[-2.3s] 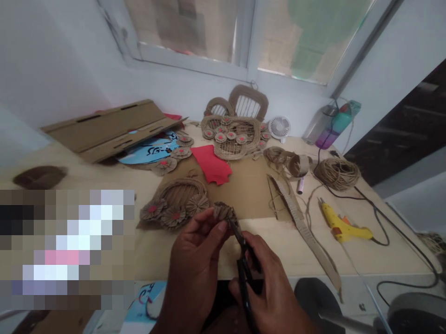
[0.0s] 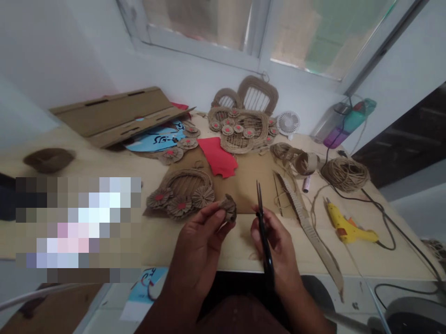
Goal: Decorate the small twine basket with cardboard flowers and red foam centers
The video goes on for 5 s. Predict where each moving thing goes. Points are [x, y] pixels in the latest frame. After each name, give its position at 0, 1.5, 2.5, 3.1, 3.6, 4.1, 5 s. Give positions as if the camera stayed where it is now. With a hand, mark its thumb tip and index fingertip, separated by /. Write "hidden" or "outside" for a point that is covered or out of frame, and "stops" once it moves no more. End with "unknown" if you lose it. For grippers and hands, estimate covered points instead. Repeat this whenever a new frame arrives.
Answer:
black scissors: [264, 234] [232, 241] stops
pleated cardboard flower: [229, 210] [224, 201] [223, 198] [223, 201] [221, 201] [221, 202] [222, 206]
left hand: [230, 212]/[222, 206] [219, 205]/[211, 200] [223, 204]/[211, 200] [222, 205]/[210, 202] [220, 206]/[208, 203] [222, 206]/[209, 203] [228, 202]/[214, 201]
right hand: [248, 229]/[250, 211] [229, 251]/[229, 214] [229, 248]/[230, 211] [230, 249]/[231, 213] [228, 249]/[231, 212] [228, 248]/[231, 213] [229, 251]/[227, 221]

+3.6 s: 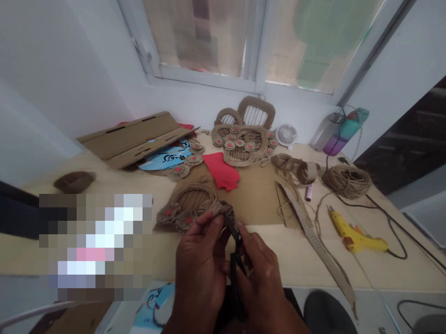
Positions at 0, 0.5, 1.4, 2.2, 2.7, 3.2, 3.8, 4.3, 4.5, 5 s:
black scissors: [236, 248] [237, 247] [238, 248] [238, 251] [239, 254] [239, 258] [242, 256] [242, 256] [244, 257] [247, 260]
pleated cardboard flower: [225, 212] [225, 213] [225, 218] [225, 225] [224, 227] [226, 231] [229, 232] [228, 234] stops
left hand: [224, 217]/[213, 215] [226, 218]/[214, 215] [231, 213]/[218, 213] [227, 217]/[215, 217] [225, 219]/[213, 220] [230, 224]/[219, 225] [234, 226]/[222, 226] [235, 227]/[223, 226] [234, 228]/[223, 226] [236, 231]/[227, 226]
right hand: [233, 260]/[235, 223] [233, 259]/[235, 224] [234, 261]/[232, 232] [233, 264]/[227, 243] [229, 273]/[226, 245] [231, 277]/[229, 240] [232, 268]/[226, 243] [232, 266]/[229, 241] [233, 270]/[234, 237] [232, 274]/[232, 245]

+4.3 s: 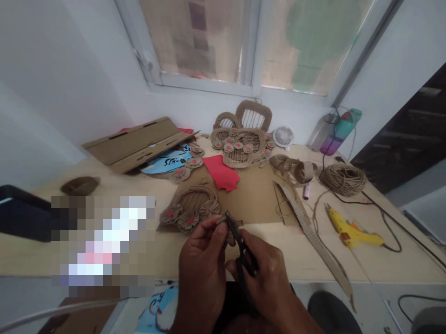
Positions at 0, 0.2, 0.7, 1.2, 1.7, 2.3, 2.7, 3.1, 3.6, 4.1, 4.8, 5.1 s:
black scissors: [242, 250] [243, 252] [246, 254] [246, 252] [246, 251] [247, 253] [252, 247] [294, 246] [320, 212] [302, 198] stops
pleated cardboard flower: [228, 229] [229, 229] [230, 230] [230, 229] [231, 231] [232, 230] [231, 232] [227, 228] [230, 246] [228, 249] [187, 247] [207, 239]
left hand: [234, 221]/[223, 222] [233, 223]/[223, 221] [235, 225]/[227, 222] [235, 224]/[227, 220] [236, 225]/[228, 221] [237, 226]/[228, 221] [234, 226]/[227, 220] [229, 223]/[228, 217] [233, 243]/[231, 233] [230, 244]/[228, 236] [191, 239]/[187, 232] [208, 232]/[206, 227]
right hand: [232, 260]/[229, 237] [233, 264]/[233, 234] [233, 267]/[232, 240] [234, 266]/[233, 242] [234, 262]/[232, 237] [232, 261]/[233, 237] [241, 252]/[239, 241] [290, 249]/[286, 236] [321, 218]/[319, 205] [308, 199]/[305, 192] [208, 322]/[196, 312] [234, 243]/[225, 240]

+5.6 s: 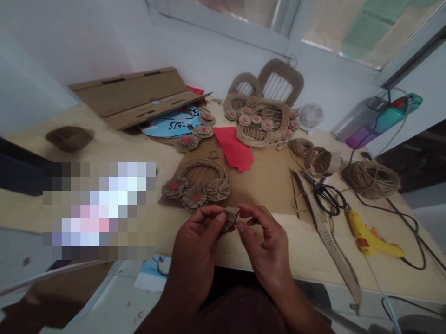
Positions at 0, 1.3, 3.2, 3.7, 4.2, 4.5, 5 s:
pleated cardboard flower: [231, 219] [222, 220] [210, 295] [240, 270] [227, 238] [223, 232] [222, 219]
left hand: [230, 214]/[223, 213] [217, 222]/[216, 216] [215, 271]/[203, 284] unknown
right hand: [239, 222]/[236, 211] [253, 213]/[254, 231] [221, 267]/[220, 268] [246, 255]/[240, 249] [235, 235]/[237, 230] [233, 229]/[232, 230] [225, 228]/[223, 208]

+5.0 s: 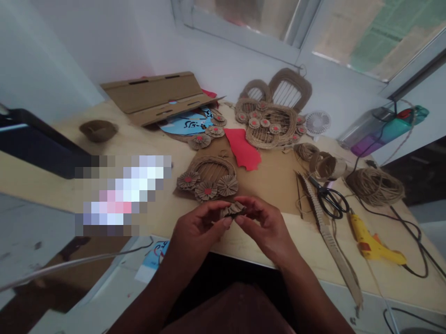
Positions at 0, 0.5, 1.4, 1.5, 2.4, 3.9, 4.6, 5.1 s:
pleated cardboard flower: [233, 211] [231, 209] [235, 208] [235, 208] [234, 208] [225, 215] [225, 187] [226, 182]
left hand: [231, 218]/[230, 206] [228, 207]/[229, 196] [232, 209]/[229, 200] [231, 209]/[230, 204] [227, 213]/[228, 201] [223, 221]/[222, 194] [209, 196]/[213, 183] [220, 192]/[227, 179]
right hand: [235, 218]/[233, 201] [236, 213]/[230, 206] [240, 206]/[234, 202] [240, 205]/[233, 203] [238, 218]/[235, 203] [230, 219]/[222, 218] [229, 186]/[227, 188] [228, 188]/[226, 187]

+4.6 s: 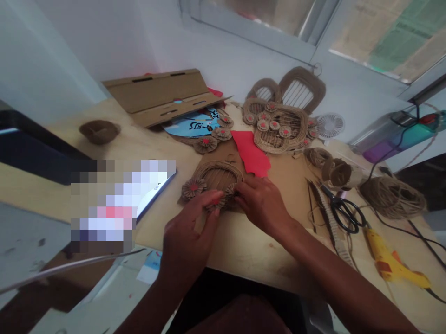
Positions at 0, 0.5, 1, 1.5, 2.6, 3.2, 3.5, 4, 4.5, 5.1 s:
pleated cardboard flower: [234, 197] [236, 191] [239, 186] [238, 190] [237, 193] stops
left hand: [218, 209]/[223, 195] [229, 204]/[237, 190] [229, 205]/[245, 197] [237, 193]/[237, 191] [235, 196]/[238, 199] [233, 192]/[235, 193] [231, 196]/[238, 196] [234, 191]/[237, 196] [231, 193]/[235, 193] [234, 189]/[237, 192]
right hand: [238, 196]/[236, 198] [237, 197]/[234, 196] [242, 200]/[233, 182] [239, 199]/[233, 184] [239, 199]/[233, 186] [243, 193]/[236, 188] [239, 195]/[232, 195] [235, 195]/[236, 194] [238, 192]/[241, 191] [237, 190]/[242, 190]

